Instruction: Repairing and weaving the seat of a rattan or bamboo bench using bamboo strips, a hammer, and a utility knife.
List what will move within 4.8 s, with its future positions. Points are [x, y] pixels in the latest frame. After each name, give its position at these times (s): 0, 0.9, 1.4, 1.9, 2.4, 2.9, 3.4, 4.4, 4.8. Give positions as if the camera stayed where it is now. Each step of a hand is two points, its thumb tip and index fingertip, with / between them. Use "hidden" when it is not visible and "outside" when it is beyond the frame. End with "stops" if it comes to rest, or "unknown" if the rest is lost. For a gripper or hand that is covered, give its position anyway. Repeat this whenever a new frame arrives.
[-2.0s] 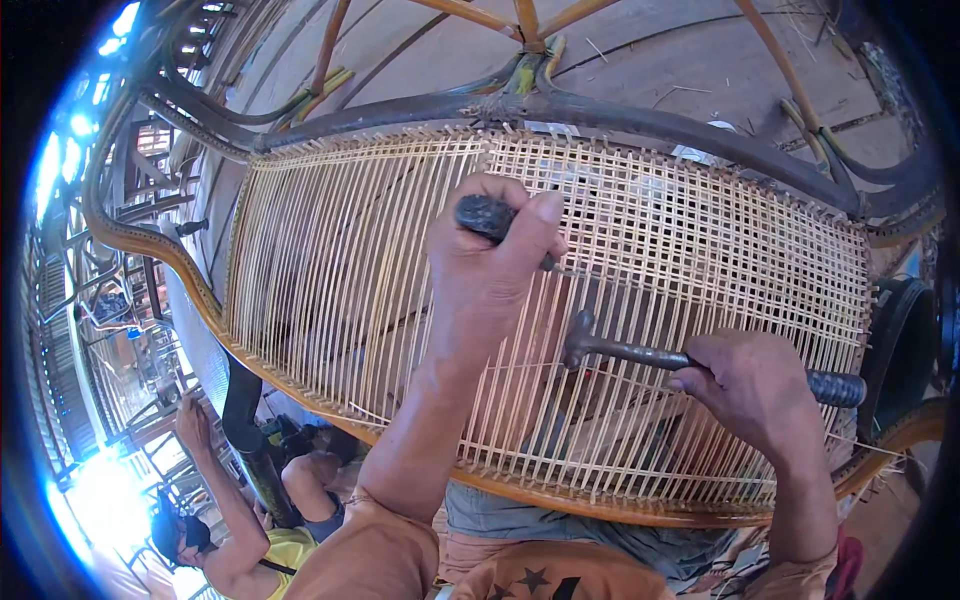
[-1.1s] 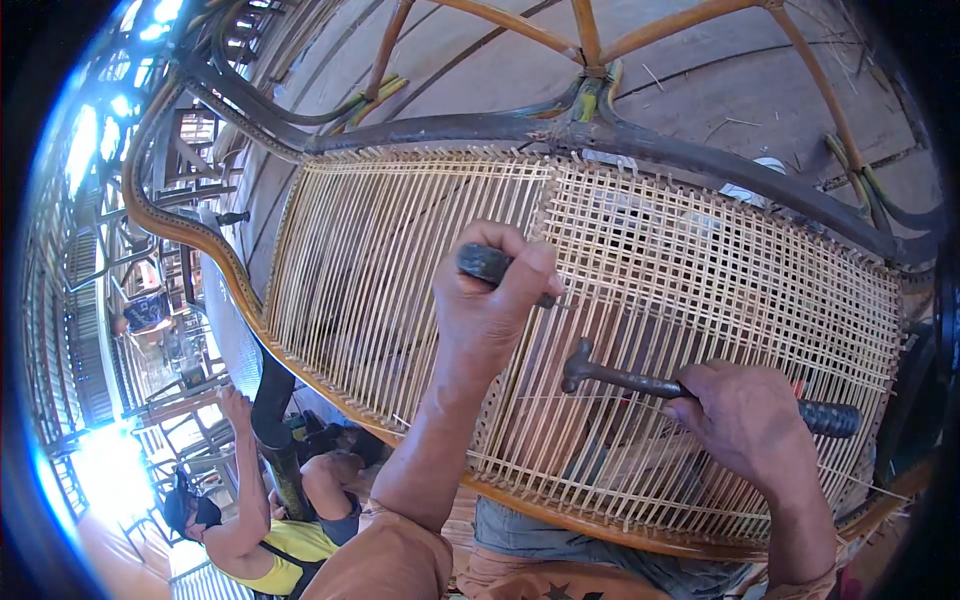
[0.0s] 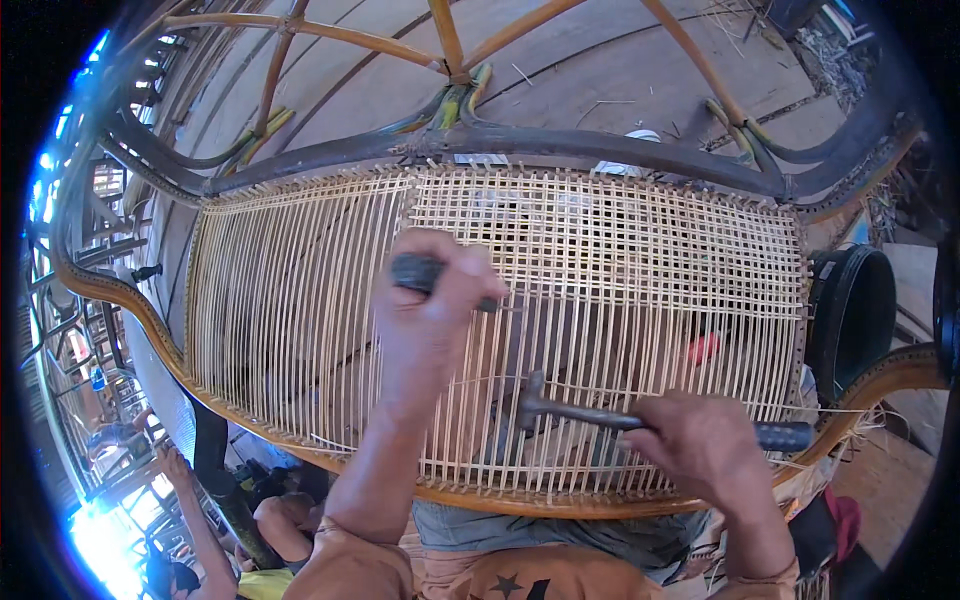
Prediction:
black-handled awl: [441, 282] [511, 241] [473, 236] [487, 229] [530, 252] [542, 246] [570, 249] [587, 274] [570, 265]
hammer with black grip: [648, 423] [667, 368] [644, 365] [631, 360] [677, 383] [676, 358] [687, 375] [699, 384] [692, 397]
left hand: [476, 248]/[458, 256] [555, 217]/[537, 224] [516, 206]/[499, 218] [536, 204]/[513, 216] [575, 224]/[554, 235] [588, 222]/[567, 230] [614, 225]/[594, 235] [632, 256]/[609, 255] [623, 249]/[598, 255]
right hand: [630, 439]/[651, 424] [651, 383]/[673, 375] [633, 377]/[654, 372] [611, 375]/[636, 364] [662, 394]/[683, 390] [662, 372]/[680, 367] [674, 385]/[693, 384] [692, 393]/[710, 385] [679, 413]/[694, 400]

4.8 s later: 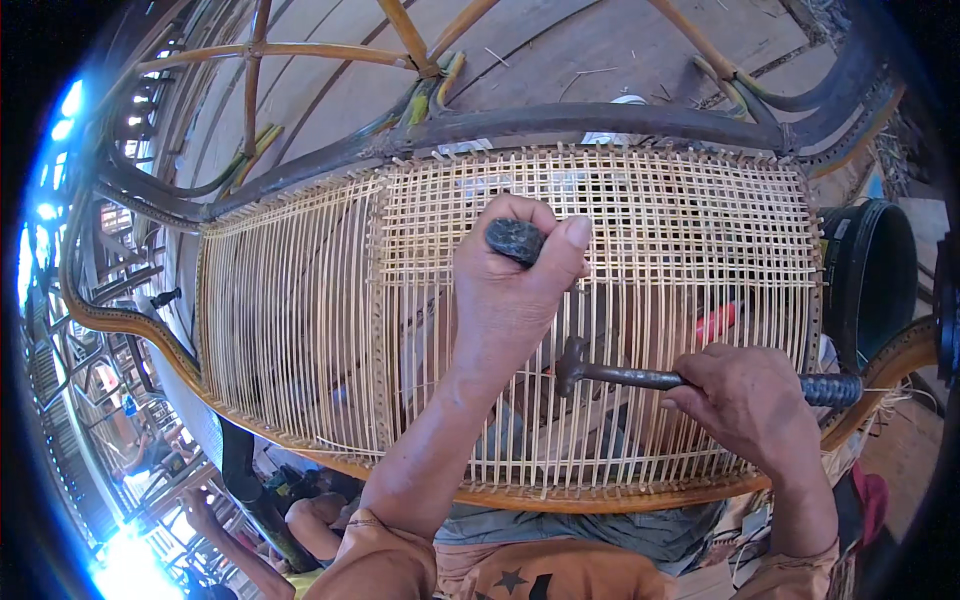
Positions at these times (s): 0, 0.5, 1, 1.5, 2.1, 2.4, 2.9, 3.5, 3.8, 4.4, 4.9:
black-handled awl: [526, 249] [516, 253] [503, 246] [484, 247] [473, 252] [400, 245] [443, 254] [440, 252] [455, 252] [568, 240] [584, 231]
hammer with black grip: [690, 382] [674, 372] [662, 377] [651, 367] [642, 374] [640, 386] [618, 369] [628, 363] [632, 361] [747, 384] [729, 347]
left hand: [583, 225]/[558, 235] [567, 227]/[543, 235] [545, 223]/[529, 233] [528, 221]/[509, 234] [515, 226]/[497, 238] [429, 203]/[422, 218] [484, 226]/[468, 236] [480, 220]/[465, 231] [495, 224]/[480, 233] [613, 207]/[588, 221] [633, 203]/[608, 216]
right hand: [675, 401]/[694, 385] [667, 377]/[689, 368] [650, 383]/[672, 374] [640, 386]/[666, 375] [627, 378]/[651, 370] [619, 399]/[643, 391] [601, 388]/[630, 378] [611, 377]/[635, 368] [613, 370]/[639, 361] [726, 399]/[750, 392] [712, 361]/[731, 359]

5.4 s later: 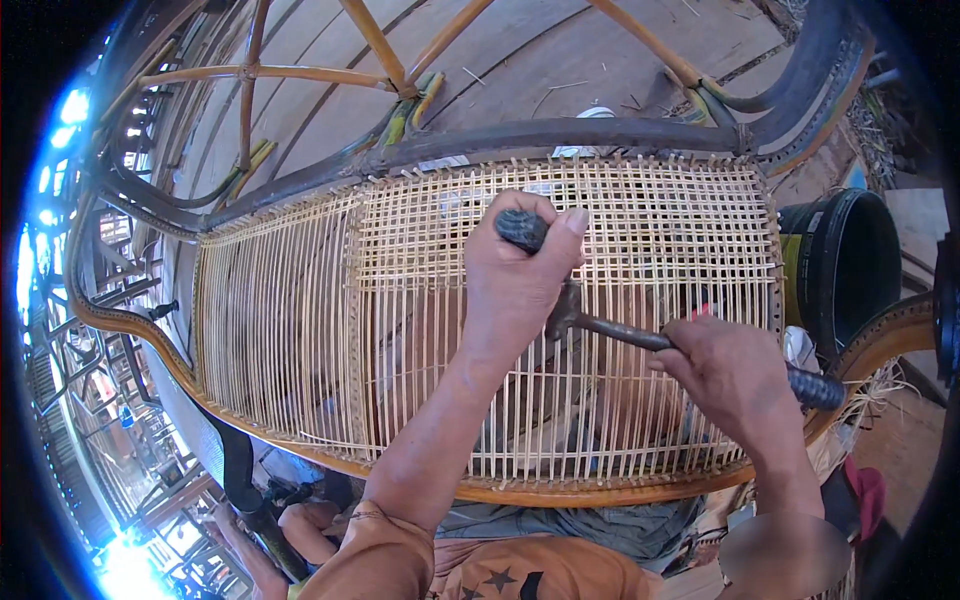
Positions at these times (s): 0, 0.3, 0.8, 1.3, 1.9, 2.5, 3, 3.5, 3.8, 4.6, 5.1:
black-handled awl: [531, 238] [537, 242] [558, 243] [529, 229] [609, 234] [621, 227] [488, 213] [519, 239] [514, 234] [531, 231] [505, 242]
hammer with black grip: [679, 348] [683, 369] [695, 381] [701, 387] [720, 355] [727, 378] [711, 394] [672, 379] [665, 364] [675, 377] [705, 397]
left hand: [575, 220]/[555, 227] [584, 221]/[562, 228] [604, 220]/[581, 230] [575, 196]/[555, 211] [657, 217]/[633, 223] [667, 213]/[645, 223] [528, 173]/[509, 190] [565, 216]/[546, 232] [565, 212]/[544, 228] [584, 209]/[565, 225] [566, 226]/[539, 229]
right hand: [662, 365]/[682, 361] [665, 382]/[687, 375] [675, 391]/[700, 389] [681, 399]/[703, 393] [700, 379]/[721, 373] [711, 388]/[733, 383] [689, 405]/[717, 400] [649, 394]/[677, 385] [646, 379]/[669, 369] [653, 388]/[682, 383] [690, 415]/[716, 410]

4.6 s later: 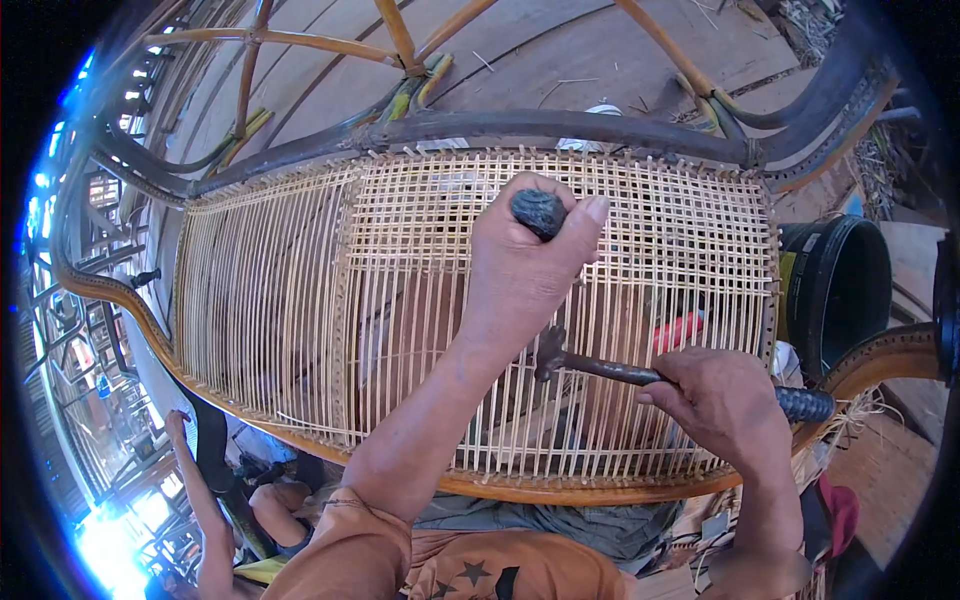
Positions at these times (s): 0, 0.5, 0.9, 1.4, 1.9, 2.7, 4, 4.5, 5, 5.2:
black-handled awl: [543, 220] [517, 228] [597, 565] outside hidden hidden hidden hidden hidden hidden
hammer with black grip: [670, 381] [697, 403] [679, 564] hidden hidden hidden hidden hidden hidden hidden
utility knife: hidden hidden hidden [684, 513] [639, 309] [618, 280] hidden hidden hidden hidden
long thin bamboo strip: [597, 376] [597, 376] [597, 376] [597, 376] [597, 376] [597, 376] [640, 376] [636, 366] [645, 372] [648, 376]
left hand: [600, 203]/[577, 218] [582, 219]/[552, 219] [615, 555]/[617, 560] outside [563, 319]/[553, 291] [561, 284]/[559, 257] [503, 367]/[493, 353] [547, 364]/[531, 365] [538, 366]/[529, 363] [533, 368]/[530, 371]
right hand: [649, 390]/[676, 387] [682, 420]/[707, 416] [671, 556]/[671, 559] [664, 550]/[665, 523] [648, 342]/[642, 323] [621, 309]/[634, 301] [606, 351]/[606, 347] [608, 363]/[615, 364] [626, 368]/[629, 368] [629, 371]/[631, 375]

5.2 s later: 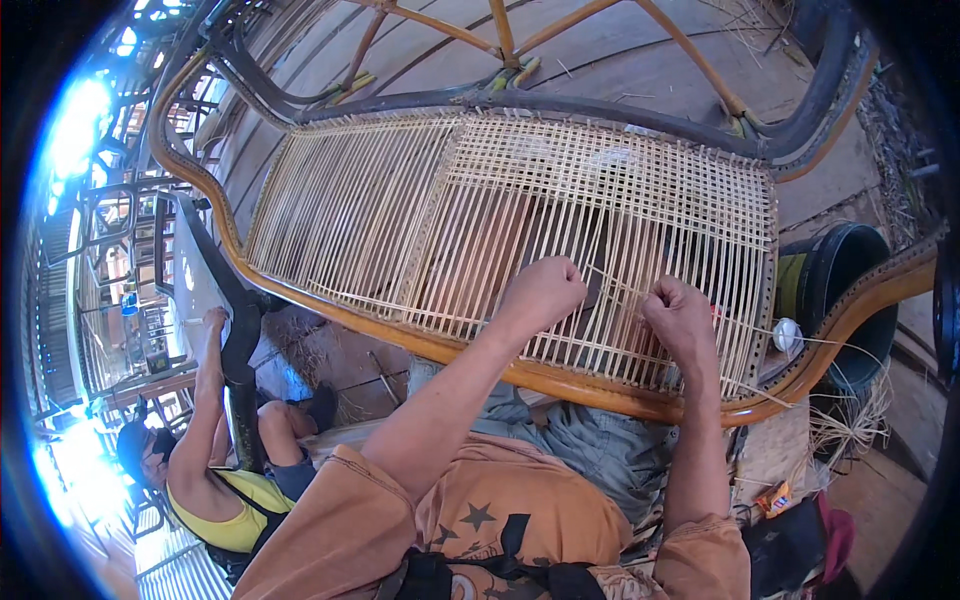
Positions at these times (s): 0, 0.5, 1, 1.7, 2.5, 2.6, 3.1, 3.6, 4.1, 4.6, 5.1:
long thin bamboo strip: [667, 303] [661, 296] [659, 298] [650, 297] [633, 294] [632, 295] [647, 300] [633, 294] [626, 296] [628, 299] [639, 301]
left hand: [575, 286]/[571, 292] [574, 284]/[569, 289] [566, 282]/[563, 287] [558, 280]/[550, 285] [552, 272]/[552, 281] [546, 272]/[543, 278] [546, 265]/[541, 278] [539, 267]/[536, 271] [531, 263]/[528, 264] [534, 256]/[532, 253] [539, 273]/[532, 284]
right hand: [653, 299]/[654, 306] [633, 286]/[639, 295] [643, 294]/[648, 304] [628, 291]/[636, 301] [613, 282]/[623, 292] [614, 281]/[623, 292] [630, 286]/[633, 296] [622, 282]/[627, 290] [619, 285]/[625, 298] [622, 290]/[628, 293] [628, 293]/[629, 300]

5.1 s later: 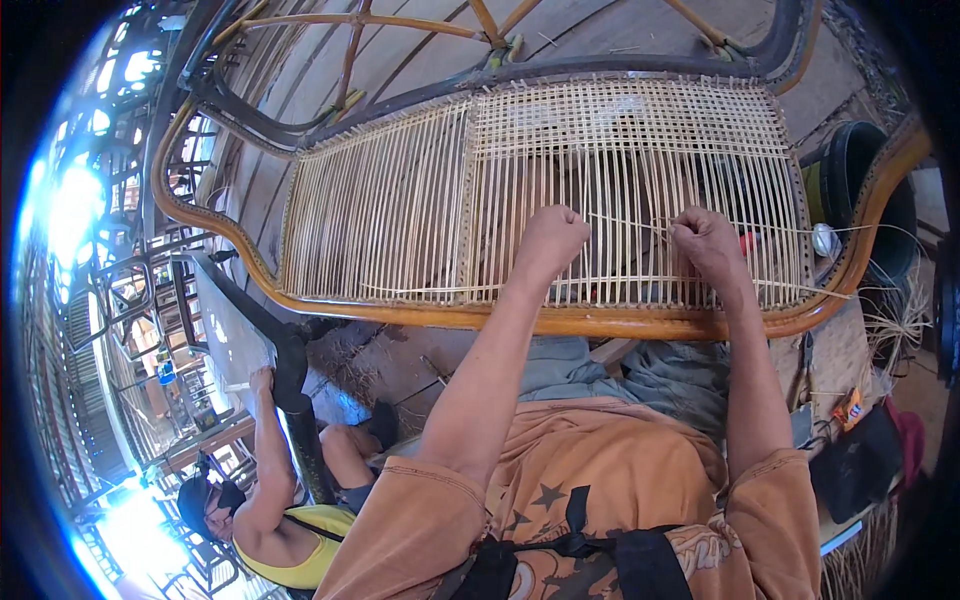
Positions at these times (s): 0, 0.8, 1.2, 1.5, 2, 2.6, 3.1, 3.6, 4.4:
long thin bamboo strip: [687, 229] [668, 226] [670, 226] [664, 225] [659, 224] [659, 220] [648, 214] [607, 198] [617, 207]
left hand: [583, 228]/[579, 241] [571, 230]/[569, 237] [569, 224]/[563, 237] [562, 223]/[553, 231] [549, 220]/[545, 227] [545, 210]/[540, 208] [449, 206]/[441, 208] [478, 192]/[473, 193] [545, 215]/[539, 223]
right hand: [672, 228]/[674, 235] [657, 222]/[663, 230] [656, 218]/[659, 225] [650, 224]/[656, 230] [648, 221]/[654, 226] [640, 219]/[649, 219] [651, 205]/[656, 189] [575, 197]/[587, 201] [604, 207]/[608, 213]

